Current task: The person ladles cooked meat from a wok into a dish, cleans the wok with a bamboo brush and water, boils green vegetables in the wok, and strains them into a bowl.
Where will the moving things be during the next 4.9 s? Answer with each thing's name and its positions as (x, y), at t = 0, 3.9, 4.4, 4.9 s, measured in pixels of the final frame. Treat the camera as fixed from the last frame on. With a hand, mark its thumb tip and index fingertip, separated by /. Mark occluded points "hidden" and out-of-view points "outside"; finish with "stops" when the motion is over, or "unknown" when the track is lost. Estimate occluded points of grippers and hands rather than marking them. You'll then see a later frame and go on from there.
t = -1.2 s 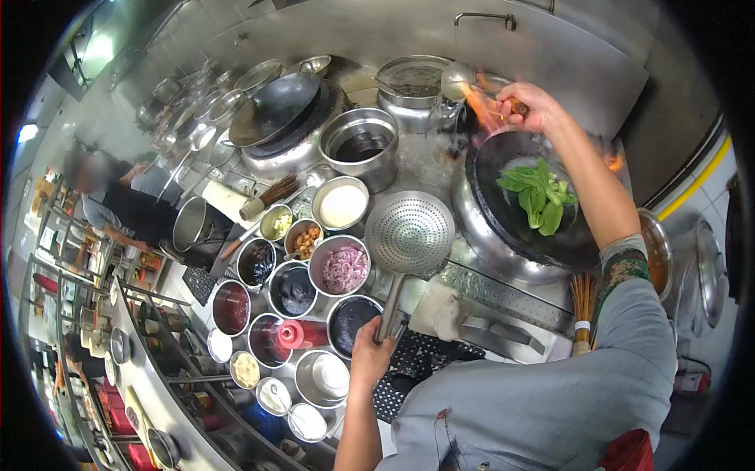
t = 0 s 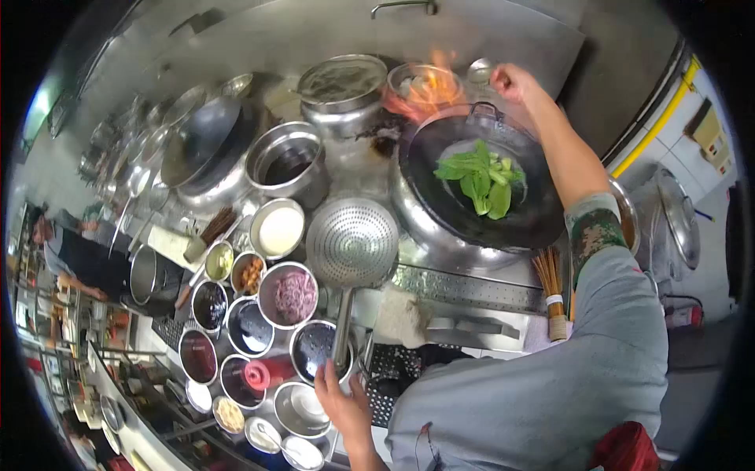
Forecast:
long steel ladle with wooden handle: (485, 74) hidden hidden (599, 149)

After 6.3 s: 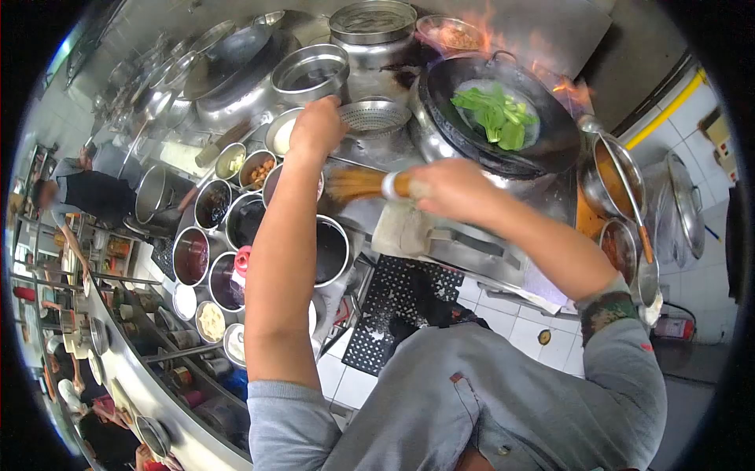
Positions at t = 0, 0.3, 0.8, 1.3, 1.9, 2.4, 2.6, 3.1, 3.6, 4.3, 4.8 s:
perforated steel skimmer strainer: (372, 118) (368, 119) (366, 132) stops
bamboo wok brush: (377, 185) (368, 159) (488, 215) (548, 225) (572, 248) (553, 238) (551, 235) (554, 236) (558, 231) hidden hidden
crumpled beige cloth: (405, 231) (405, 231) (405, 231) (405, 231) (405, 231) (528, 251) (540, 244) (519, 279) (401, 218) (404, 232) (404, 232)
left hand: (339, 125)/(337, 109) (337, 128)/(332, 110) (336, 196)/(334, 182) (371, 205)/(377, 187) (407, 221)/(391, 215) (529, 256)/(532, 240) (538, 249)/(537, 231) (529, 286)/(520, 274) (425, 233)/(402, 223) unknown
right hand: (429, 202)/(419, 182) (396, 163)/(397, 165) (525, 222)/(522, 220) (577, 247)/(574, 242) (603, 267)/(600, 251) (570, 276)/(580, 251) (569, 276)/(580, 251) (574, 276)/(582, 252) (570, 277)/(573, 253) (408, 356)/(397, 340) (326, 409)/(313, 397)

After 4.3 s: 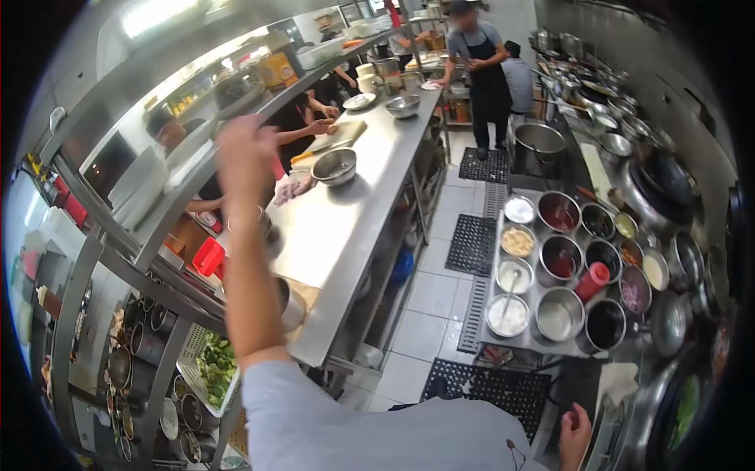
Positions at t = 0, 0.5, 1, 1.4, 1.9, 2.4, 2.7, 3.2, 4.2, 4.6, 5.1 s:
white paper towel: hidden (194, 156) (145, 124) (451, 304) (642, 321) (603, 344) (585, 359) (587, 333) (707, 361) hidden hidden
left hand: (270, 128)/(261, 120) (186, 162)/(184, 164) (146, 129)/(144, 131) (482, 268)/(498, 260) (635, 332)/(637, 311) (648, 307)/(644, 296) (649, 306)/(644, 296) (645, 309)/(642, 300) (676, 381)/(686, 358) (620, 351)/(626, 337) (590, 377)/(594, 368)
right hand: (567, 419)/(575, 406) (513, 368)/(520, 355) (512, 359)/(518, 345) (519, 328)/(552, 281) (672, 318)/(672, 322) (646, 337)/(646, 330) (628, 345)/(624, 344) (625, 331)/(624, 323) unknown

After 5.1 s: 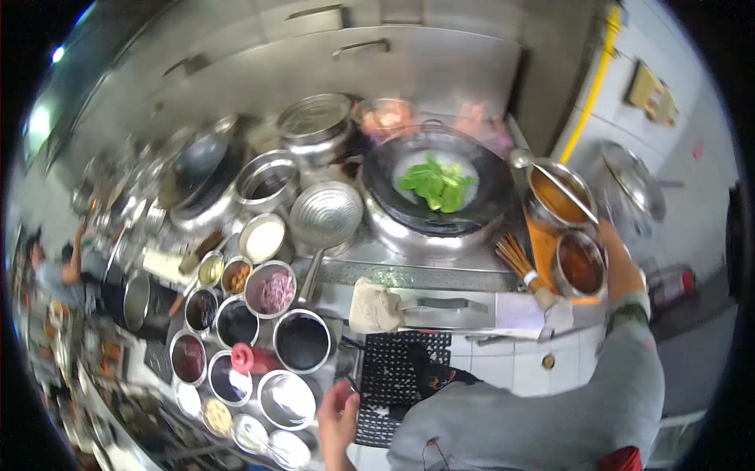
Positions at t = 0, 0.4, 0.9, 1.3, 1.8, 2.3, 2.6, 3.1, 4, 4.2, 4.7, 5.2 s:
long steel ladle with wooden handle: (558, 186) (546, 170) (492, 178) (477, 195) (484, 202) (348, 113) (365, 107) (419, 124) (496, 192) (484, 202) (492, 173) (489, 141)
crumpled beige cloth: (377, 307) (377, 307) (377, 307) (377, 307) (377, 307) (377, 307) (377, 307) (377, 304) (385, 290) (417, 269) (440, 253) (403, 280)
black two-handled wok: (436, 180) (436, 180) (436, 180) (436, 180) (436, 180) (436, 180) (436, 180) (436, 180) (436, 180) (436, 180) (438, 183) (435, 202)
leafy green vegetables: (436, 184) (436, 184) (436, 184) (427, 179) (434, 174) (406, 152) (406, 152) (406, 152) (449, 161) (443, 168) (442, 183) (416, 204)
left hand: (355, 396)/(346, 384) (390, 340)/(377, 330) (381, 323)/(369, 316) (362, 312)/(351, 304) (350, 314)/(340, 306) (324, 338)/(310, 328) (339, 363)/(327, 359) (380, 302)/(356, 300) (374, 268)/(392, 264) (401, 238)/(425, 243) (452, 228)/(460, 226) (414, 246)/(425, 246)
right hand: (598, 226)/(598, 222) (581, 231)/(583, 225) (537, 218)/(534, 195) (520, 209)/(508, 208) (522, 233)/(517, 204) (360, 134)/(361, 134) (376, 97)/(376, 100) (425, 112)/(424, 115) (529, 229)/(529, 212) (528, 232)/(519, 223) (544, 223)/(536, 205) (542, 163)/(529, 143)

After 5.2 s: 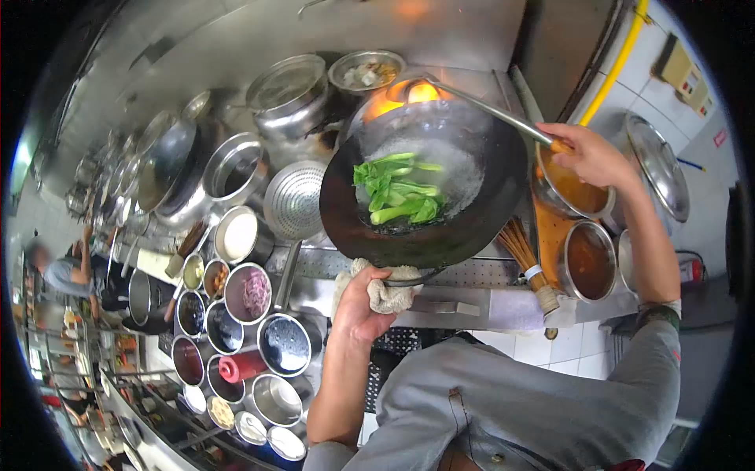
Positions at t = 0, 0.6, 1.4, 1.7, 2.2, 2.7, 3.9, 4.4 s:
long steel ladle with wooden handle: (490, 111) (321, 39) (310, 66) (302, 81) (393, 82) (512, 163) hidden hidden
crumpled beige cloth: (380, 288) (363, 269) (426, 227) (363, 291) (355, 296) stops
black two-handled wok: (422, 184) (367, 133) (420, 155) stops
leafy green vegetables: (399, 188) (293, 212) stops
left hand: (382, 268)/(399, 262) (324, 267)/(354, 240) (428, 217)/(435, 216) (370, 274)/(363, 272) (372, 299)/(333, 281) (456, 236)/(444, 218) (289, 441)/(269, 439) outside
right hand: (560, 157)/(543, 126) (337, 22)/(337, 25) (321, 91)/(322, 91) (309, 72)/(315, 72) (412, 88)/(417, 92) (583, 225)/(569, 214) (412, 333)/(406, 314) (433, 329)/(426, 316)

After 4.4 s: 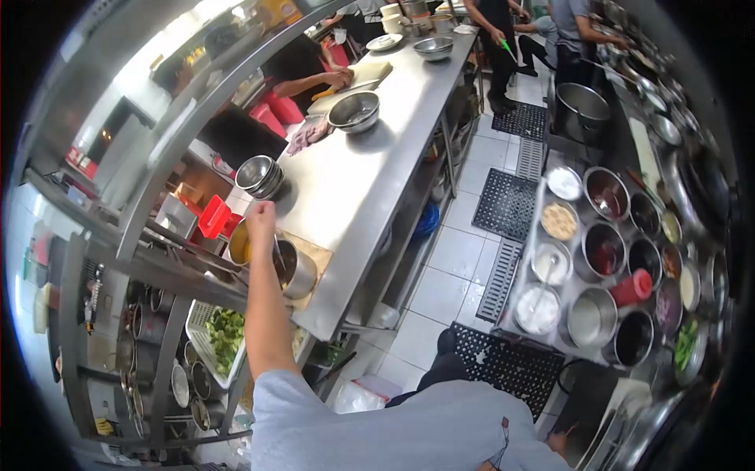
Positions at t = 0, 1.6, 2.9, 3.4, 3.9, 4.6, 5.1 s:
leafy green vegetables: (685, 343) (685, 345) (687, 365) hidden hidden hidden hidden
small steel bowl: (255, 173) hidden (698, 369) hidden hidden hidden hidden
left hand: (269, 203)/(271, 205) (401, 171)/(399, 168) (685, 362)/(685, 358) unknown
right hand: (545, 437)/(555, 430) (675, 345)/(664, 347) unknown

